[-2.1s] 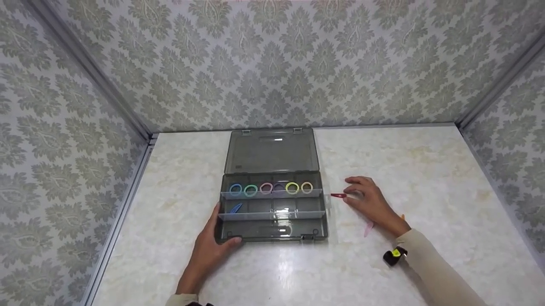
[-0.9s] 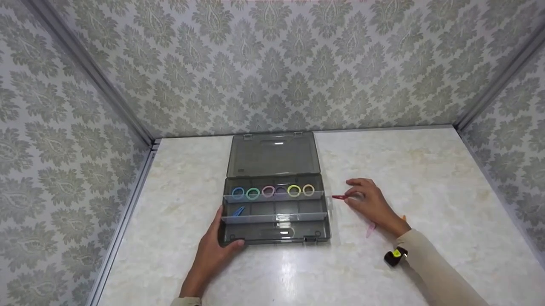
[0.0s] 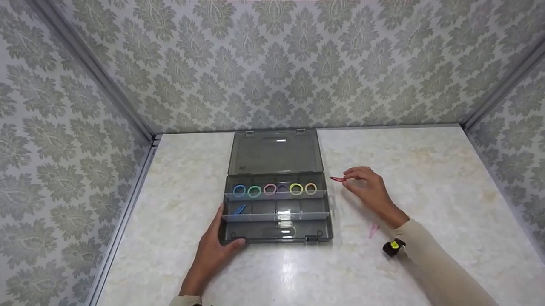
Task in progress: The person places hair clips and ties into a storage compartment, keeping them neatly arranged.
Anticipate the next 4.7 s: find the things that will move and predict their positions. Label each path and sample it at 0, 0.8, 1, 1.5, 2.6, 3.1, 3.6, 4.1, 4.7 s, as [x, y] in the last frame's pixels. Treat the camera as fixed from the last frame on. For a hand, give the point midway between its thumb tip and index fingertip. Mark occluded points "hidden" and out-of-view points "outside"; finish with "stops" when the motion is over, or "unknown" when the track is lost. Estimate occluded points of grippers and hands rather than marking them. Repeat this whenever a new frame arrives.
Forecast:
red hair clip: [338, 179] [299, 183] [295, 186] [280, 194] [263, 206] [253, 207] [250, 209] stops
right hand: [337, 180] [300, 182] [293, 186] [279, 192] [262, 203] [250, 205] [246, 206] [255, 200] [287, 187]

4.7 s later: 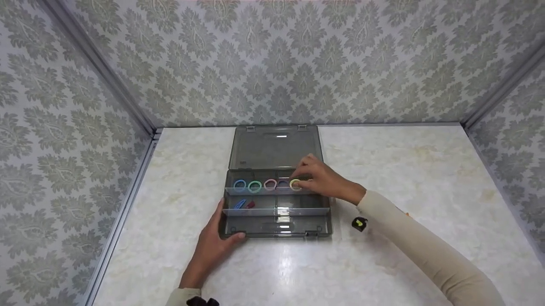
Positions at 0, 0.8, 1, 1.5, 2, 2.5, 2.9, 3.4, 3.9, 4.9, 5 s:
yellow hair clip: [388, 219] [388, 219] [388, 219] [388, 219] [388, 219] [388, 219] [388, 219] [388, 219] [376, 197] [352, 187] [349, 186]
right hand: [288, 182] [329, 175] [338, 176] [356, 190] [371, 202] [378, 216] [380, 217] [379, 216] [370, 195] [347, 185] [343, 185]

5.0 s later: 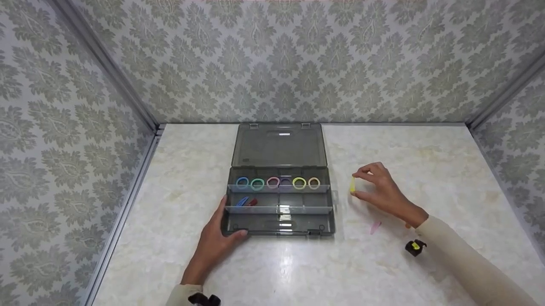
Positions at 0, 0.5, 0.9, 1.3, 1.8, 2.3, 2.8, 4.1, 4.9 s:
yellow hair clip: [353, 185] [335, 183] [318, 184] [306, 185] [290, 191] [278, 195] [269, 199] [264, 205] [264, 205]
right hand: [346, 184] [329, 182] [312, 183] [300, 185] [284, 190] [272, 195] [263, 198] [271, 194] [303, 192]

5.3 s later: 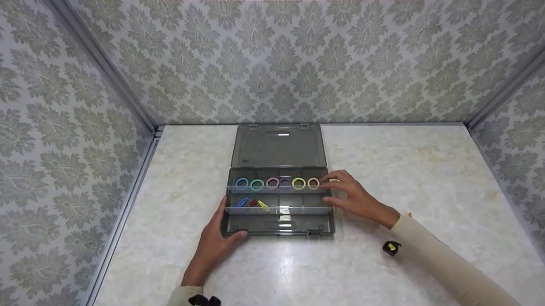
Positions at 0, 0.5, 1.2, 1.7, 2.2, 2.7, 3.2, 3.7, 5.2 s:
pink hair clip: hidden [375, 226] [375, 226] [375, 226] [375, 226] [375, 225] [375, 224] [368, 213] [311, 185]
right hand: [317, 193] [344, 189] [373, 195] [371, 212] [368, 222] [368, 224] [368, 223] [361, 211] [304, 184]

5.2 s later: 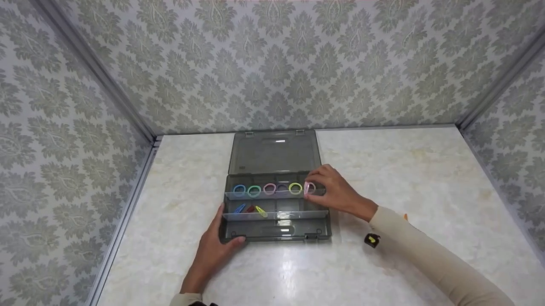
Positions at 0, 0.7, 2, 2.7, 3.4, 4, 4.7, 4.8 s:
pink hair clip: [307, 189] [285, 197] [272, 205] stops
right hand: [300, 188] [280, 197] [265, 205] [277, 200] [308, 194] [342, 188] [378, 191] [383, 192]

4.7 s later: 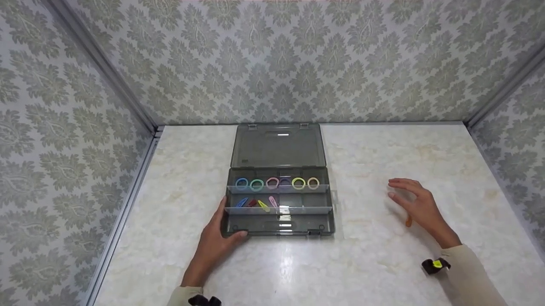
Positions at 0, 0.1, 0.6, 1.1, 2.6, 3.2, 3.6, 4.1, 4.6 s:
orange hair clip: [409, 221] [409, 221] [409, 221] [409, 220] [391, 200] [365, 187] [348, 184] [328, 185] [314, 188]
right hand: [383, 188] [387, 189] [401, 201] [403, 214] [388, 199] [362, 188] [344, 185] [325, 184] [310, 188]

